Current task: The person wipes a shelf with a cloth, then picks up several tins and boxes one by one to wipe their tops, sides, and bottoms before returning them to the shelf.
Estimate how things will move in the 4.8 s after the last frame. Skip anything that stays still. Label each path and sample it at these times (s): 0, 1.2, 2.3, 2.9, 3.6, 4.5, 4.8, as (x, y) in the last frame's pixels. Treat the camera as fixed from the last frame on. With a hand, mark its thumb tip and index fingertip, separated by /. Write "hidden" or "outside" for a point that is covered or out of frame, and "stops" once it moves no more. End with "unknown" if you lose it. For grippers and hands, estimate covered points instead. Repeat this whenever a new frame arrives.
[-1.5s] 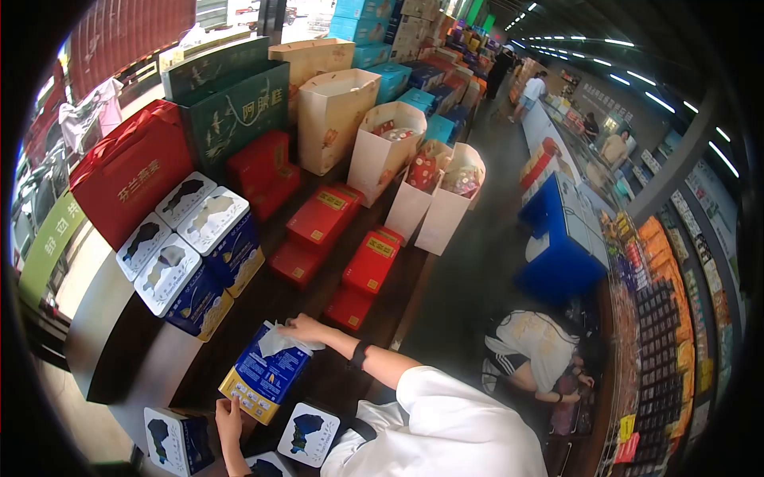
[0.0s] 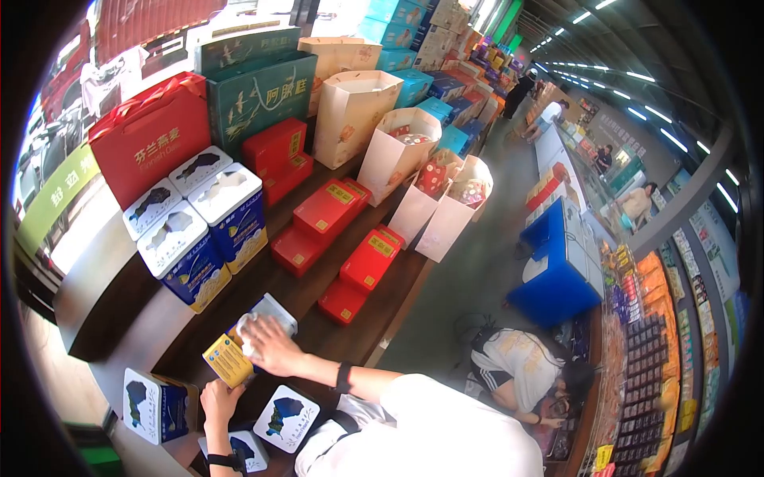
white cloth: (247, 332) (203, 355) (276, 302) (287, 323) (216, 349) (261, 299) (262, 297)
left hand: (242, 388)/(231, 388) (240, 391)/(229, 394) (201, 354)/(227, 346) (228, 373)/(212, 357) (229, 384)/(212, 367) (234, 385)/(222, 376) (232, 385)/(236, 391)
right hand: (250, 357)/(243, 328) (207, 366)/(200, 350) (269, 292)/(257, 302) (281, 324)/(278, 311) (219, 371)/(207, 349) (254, 301)/(257, 298) (257, 299)/(260, 300)

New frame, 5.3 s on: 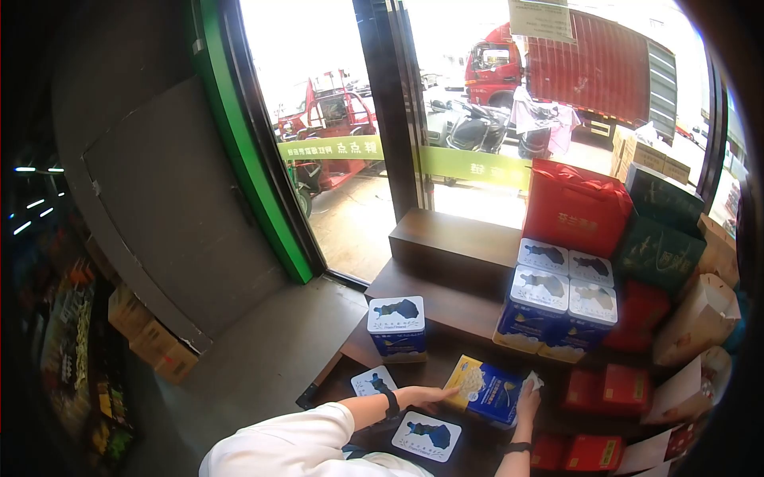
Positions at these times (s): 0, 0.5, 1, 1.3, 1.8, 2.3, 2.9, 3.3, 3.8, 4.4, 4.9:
white cloth: (535, 382) (538, 381) (538, 403) (537, 405) (465, 410) (437, 417) (318, 371) (354, 394) (359, 436) (358, 391) (409, 428)
blue and yellow oatmeal tin with white lid: (485, 391) (488, 391) (493, 397) (476, 403) (402, 429) (362, 417) (382, 417) (394, 424) (389, 423) (389, 421) (393, 413)
left hand: (459, 386)/(448, 395) (466, 385)/(457, 395) (468, 387)/(455, 385) (438, 396)/(434, 392) (360, 433)/(366, 425) (316, 417)/(322, 391) (317, 371)/(333, 373) (346, 412)/(362, 395) (340, 452)/(352, 443) (349, 415)/(365, 394) (391, 449)/(418, 433)
right hand: (531, 380)/(528, 382) (537, 378)/(535, 378) (543, 401)/(528, 397) (537, 403)/(525, 396) (461, 410)/(457, 405) (435, 421)/(447, 408) (400, 409)/(421, 395) (407, 415)/(427, 400) (403, 411)/(425, 399) (411, 413)/(431, 402) (428, 432)/(448, 418)

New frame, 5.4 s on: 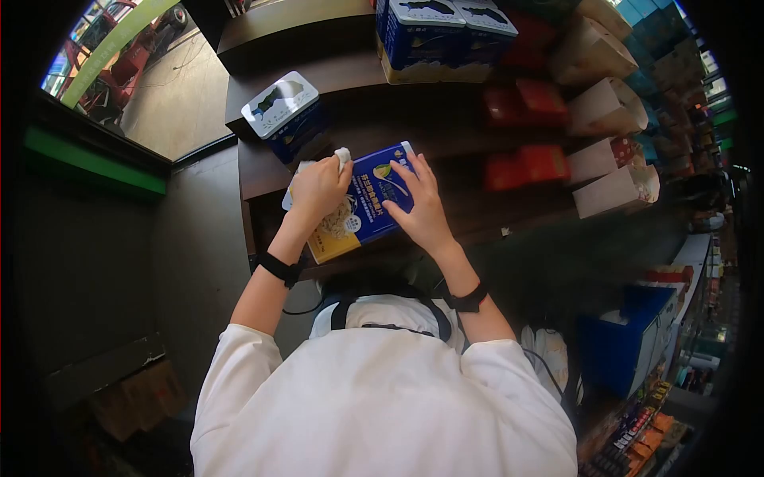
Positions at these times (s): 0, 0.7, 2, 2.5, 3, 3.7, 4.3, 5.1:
white cloth: (339, 160) (346, 157) (244, 180) (226, 256) (246, 230) (247, 172) (213, 207) (494, 128)
blue and yellow oatmeal tin with white lid: (361, 203) (363, 201) (303, 186) (274, 241) (294, 248) (316, 192) (321, 186) (321, 186)
left hand: (350, 164)/(338, 170) (359, 183)/(350, 177) (279, 224)/(257, 162) (266, 288)/(236, 241) (275, 276)/(261, 222) (295, 231)/(280, 181) (215, 214)/(213, 191) (323, 129)/(310, 104)
right hand: (387, 204)/(393, 164) (431, 204)/(404, 228) (360, 150)/(332, 166) (272, 224)/(288, 212) (295, 241)/(318, 219) (330, 189)/(361, 135) (367, 182)/(377, 133) (489, 134)/(496, 127)

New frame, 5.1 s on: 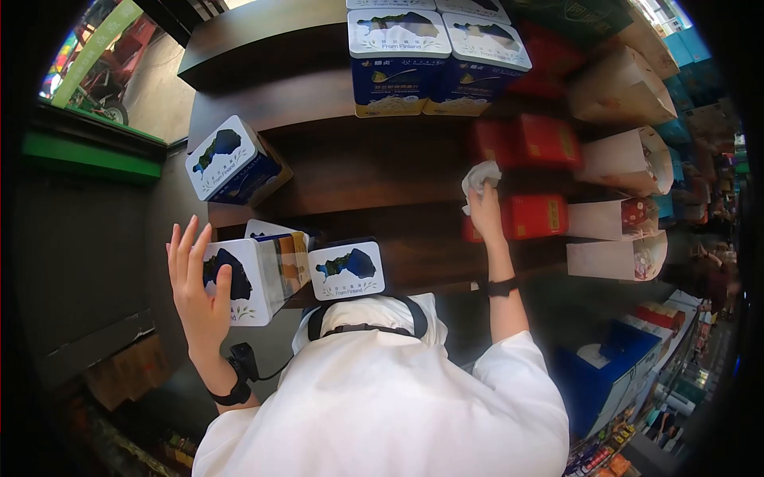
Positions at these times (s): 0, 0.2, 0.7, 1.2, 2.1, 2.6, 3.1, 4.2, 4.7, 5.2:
white cloth: (480, 181) (466, 160) (350, 139) (329, 167) (495, 307) (457, 282) (310, 162) (412, 223) (419, 186) (409, 290)
blue and yellow oatmeal tin with white lid: (253, 278) (253, 278) (253, 278) (253, 278) (253, 278) (253, 278) (253, 278) (372, 171) (389, 143) (379, 142)
left hand: (218, 263)/(205, 228) (225, 261)/(219, 231) (231, 261)/(221, 234) (228, 260)/(220, 233) (227, 260)/(223, 230) (206, 276)/(201, 245) (172, 233)/(171, 211) (340, 180)/(315, 132) (371, 144)/(341, 108) (320, 299)/(317, 298)
right hand: (471, 190)/(484, 178) (452, 168)/(464, 153) (342, 155)/(339, 138) (320, 179)/(322, 173) (494, 300)/(494, 302) (457, 271)/(462, 280) (311, 163)/(318, 157) (396, 175)/(399, 155) (419, 140)/(413, 137) (391, 265)/(397, 248)

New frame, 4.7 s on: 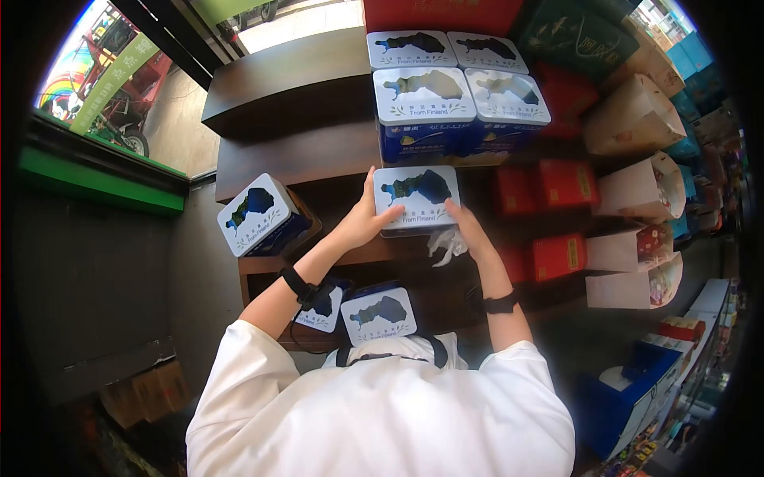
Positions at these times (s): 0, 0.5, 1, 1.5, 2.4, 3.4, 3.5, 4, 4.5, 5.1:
white cloth: (446, 244) (437, 338) (424, 343) (534, 322) (510, 246) (501, 253) (492, 280) (438, 321) (315, 221) (305, 321)
blue and yellow oatmeal tin with white lid: (378, 314) (379, 318) (395, 313) (504, 278) (485, 198) stops
blue and yellow oatmeal tin with white lid: (265, 217) (265, 217) (265, 217) (265, 217) (265, 217) (265, 217) (265, 217) (265, 212) (276, 199) (275, 258)
left hand: (401, 209)/(369, 169) (354, 349)/(351, 347) (388, 339)/(375, 317) (498, 326)/(483, 281) (476, 246)/(469, 240) (357, 236)/(325, 199) (298, 245)/(265, 214) (252, 256)/(214, 205) (256, 257)/(197, 222) (249, 329)/(174, 291)
right hand: (446, 202)/(439, 195) (421, 316)/(425, 298) (409, 318)/(417, 296) (531, 293)/(532, 262) (521, 202)/(511, 195) (519, 221)/(513, 212) (500, 255)/(496, 246) (421, 292)/(423, 281) (304, 183)/(302, 177) (287, 290)/(289, 268)

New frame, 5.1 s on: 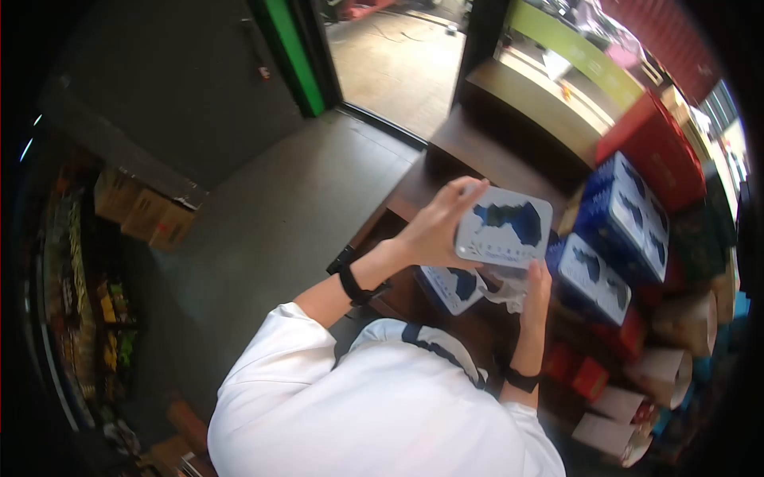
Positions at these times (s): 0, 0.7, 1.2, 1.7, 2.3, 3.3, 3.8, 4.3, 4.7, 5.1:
white cloth: (506, 290) (542, 318) (507, 259) (503, 259) (548, 281) (535, 258) (503, 246) (502, 259) (506, 260) (511, 251)
blue and yellow oatmeal tin with white lid: (503, 230) (465, 262) hidden hidden hidden (483, 275) (480, 275) (480, 272) (480, 277) (479, 284)
left hand: (473, 260)/(483, 179) (455, 301)/(443, 206) unknown
right hand: (531, 259)/(524, 246) (544, 310)/(556, 292) (449, 270)/(461, 264) (448, 270)/(454, 267) (525, 278)/(525, 280) (536, 254)/(538, 246) (512, 252)/(509, 238) (506, 267)/(508, 251) (516, 261)/(506, 241) (518, 256)/(507, 233)

